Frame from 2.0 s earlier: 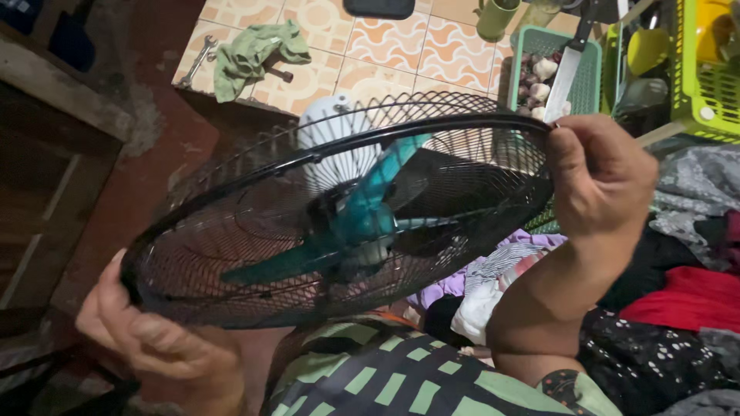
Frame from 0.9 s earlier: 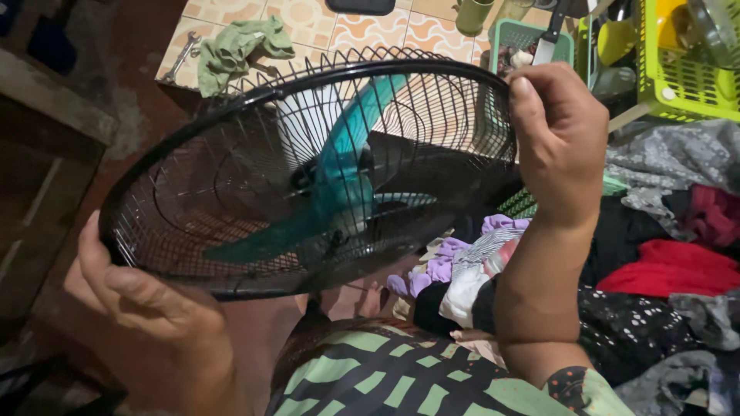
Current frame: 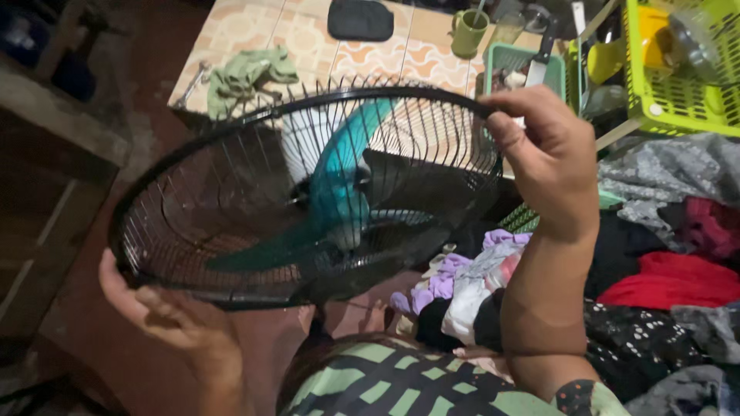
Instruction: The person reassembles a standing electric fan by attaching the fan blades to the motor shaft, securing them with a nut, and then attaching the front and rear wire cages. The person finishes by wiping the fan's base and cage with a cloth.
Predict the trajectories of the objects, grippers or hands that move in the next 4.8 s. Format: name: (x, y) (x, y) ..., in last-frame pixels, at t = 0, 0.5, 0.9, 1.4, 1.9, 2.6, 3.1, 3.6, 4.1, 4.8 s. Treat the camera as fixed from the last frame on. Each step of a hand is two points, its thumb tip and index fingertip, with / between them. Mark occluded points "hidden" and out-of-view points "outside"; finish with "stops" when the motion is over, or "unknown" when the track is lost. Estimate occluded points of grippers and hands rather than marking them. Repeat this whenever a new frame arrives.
standing fan with black wire cage and teal blades: (320, 199) (315, 193) (316, 186) (300, 189) (281, 192) (270, 181) (268, 182) (273, 173) (270, 171) (249, 172)
left hand: (137, 312)/(117, 249) (132, 313)/(101, 258) (146, 263)/(111, 235) (453, 116)/(436, 45) (455, 168)/(443, 70) (464, 163)/(445, 64) (460, 168)/(450, 70) (464, 171)/(452, 76) (469, 164)/(454, 62) (449, 146)/(450, 79)
right hand: (492, 116)/(490, 106) (506, 102)/(497, 104) (503, 97)/(495, 94) (501, 100)/(496, 97) (493, 109)/(489, 101) (507, 107)/(503, 103) (501, 112)/(497, 107) (497, 121)/(496, 112) (525, 137)/(520, 121) (439, 194)/(434, 180)

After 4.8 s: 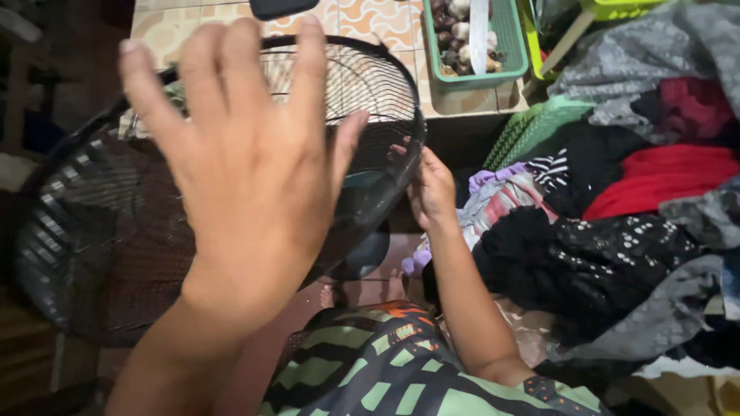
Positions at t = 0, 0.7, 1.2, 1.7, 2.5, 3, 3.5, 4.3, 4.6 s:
standing fan with black wire cage and teal blades: (173, 214) (234, 164) (223, 159) (218, 193) outside outside (82, 399) (147, 349) (181, 326)
left hand: (338, 125)/(295, 47) (404, 174)/(417, 135) (423, 149)/(420, 118) (438, 109)/(430, 90) (93, 409)/outside (72, 414)/outside (100, 377)/(70, 356) (124, 338)/(112, 335) (174, 325)/(155, 310)
right hand: (414, 155)/(406, 141) (412, 150)/(416, 140) (413, 148)/(414, 143) (436, 114)/(448, 90) (17, 414)/outside outside outside (52, 404)/(40, 394) outside

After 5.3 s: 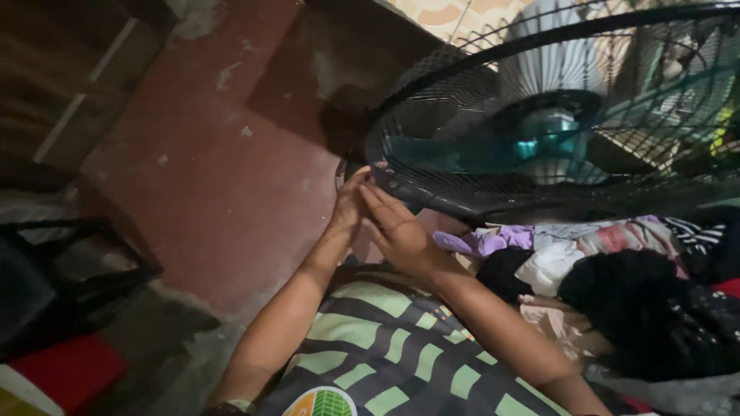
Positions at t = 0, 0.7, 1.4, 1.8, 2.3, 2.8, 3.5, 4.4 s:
standing fan with black wire cage and teal blades: (549, 125) (564, 114) (550, 124) (571, 123) (629, 91) (668, 41) (670, 27) (589, 66)
left hand: (366, 173)/(377, 166) (382, 180)/(387, 166) (365, 180)/(370, 166) (381, 191)/(384, 174) (385, 163)/(408, 154) (490, 147)/(519, 144) (483, 150)/(503, 148) (443, 161)/(463, 159)
right hand: (369, 227)/(367, 192) (437, 187)/(419, 177) (436, 192)/(422, 181) (467, 201)/(459, 178) (646, 178)/(624, 156) (625, 160)/(629, 141) (680, 135)/(668, 121) (557, 178)/(549, 171)

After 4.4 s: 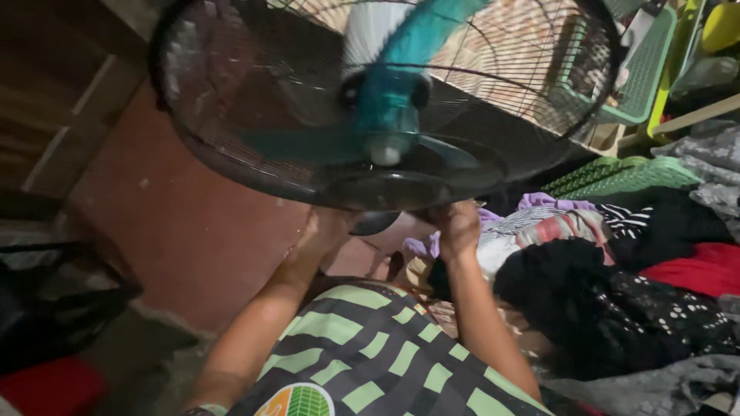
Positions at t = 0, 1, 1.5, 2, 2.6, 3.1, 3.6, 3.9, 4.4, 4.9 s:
standing fan with black wire cage and teal blades: (387, 98) (356, 97) (332, 48) outside stops
black power cord: hidden hidden hidden (362, 124) (373, 124) (333, 133) (296, 89) (274, 91) (279, 73) (303, 44)
left hand: (335, 187)/(358, 183) (286, 213)/(297, 202) (321, 149)/(334, 144) (356, 119)/(366, 108) (368, 127)/(366, 122) (373, 111)/(370, 122) (307, 67)/(330, 97) (280, 29)/(305, 58) (328, 27)/(327, 50) outside
right hand: (455, 196)/(448, 189) (330, 204)/(322, 202) (331, 171)/(333, 153) (342, 133)/(360, 126) (353, 132)/(360, 129) (300, 125)/(301, 131) (269, 90)/(280, 87) (231, 110)/(280, 100) (247, 94)/(250, 89) (277, 67)/(281, 61)

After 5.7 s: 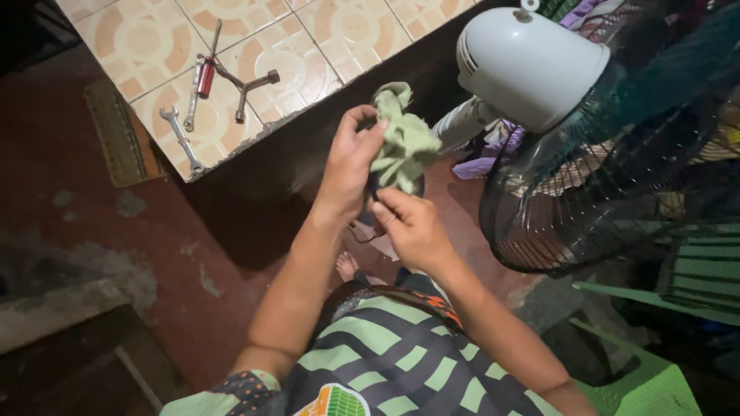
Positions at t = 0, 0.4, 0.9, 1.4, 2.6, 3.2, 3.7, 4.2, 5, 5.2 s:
light green cloth: (401, 139) (371, 148) (359, 152) (343, 159) (360, 183) (377, 215) (377, 204) (364, 200) (345, 173) (352, 169)
black power cord: (372, 199) (385, 207) (376, 215) (384, 179) (385, 140) (404, 165) (407, 175) (425, 106) (386, 164) (358, 264)
left hand: (381, 127)/(381, 116) (383, 174)/(371, 151) (372, 172)/(375, 166) (329, 118)/(329, 128) (360, 179)/(358, 177) (368, 208)/(367, 195) (366, 230)/(361, 213) (369, 224)/(363, 207) (352, 176)/(356, 165) (371, 185)/(375, 174)
right hand: (376, 206)/(375, 209) (379, 217)/(380, 225) (374, 218)/(373, 216) (385, 208)/(384, 214) (382, 159)/(383, 158) (418, 142)/(410, 144) (429, 132)/(414, 140) (404, 135)/(389, 147) (361, 198)/(365, 163) (377, 188)/(376, 159)

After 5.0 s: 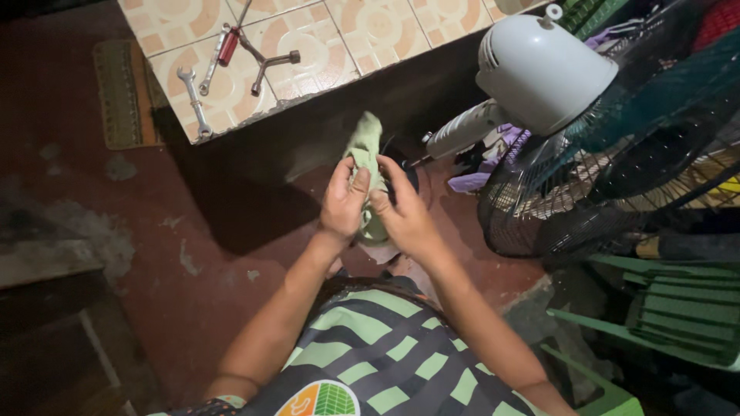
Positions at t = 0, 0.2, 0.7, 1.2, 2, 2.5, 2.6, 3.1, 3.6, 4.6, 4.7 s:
standing fan with black wire cage and teal blades: (607, 127) (607, 127) (607, 127) (607, 127) (607, 127) (607, 127) (607, 127) (607, 127) (607, 127) (548, 127) (495, 116)
light green cloth: (365, 162) (371, 158) (360, 225) (349, 238) (348, 202) (388, 217) (397, 202) (418, 259) (516, 237) (571, 126) (515, 109)
black power cord: (399, 162) (358, 257) (398, 200) (320, 242) (354, 205) (412, 244) (432, 254) (530, 256) (572, 174) outside (690, 83)
left hand: (365, 169)/(368, 159) (382, 180)/(387, 171) (353, 219)/(352, 218) (349, 197)/(354, 207) (360, 184)/(354, 188) (387, 192)/(376, 194) (389, 199)/(379, 200) (431, 231)/(432, 183) (522, 209)/(528, 192) outside/(675, 5) outside/(602, 13)
right hand: (371, 191)/(379, 158) (388, 184)/(391, 156) (461, 134)/(462, 115) (369, 212)/(382, 176) (377, 228)/(376, 201) (511, 269)/(505, 227) (577, 292)/(571, 237) (720, 308)/(735, 265) outside unknown

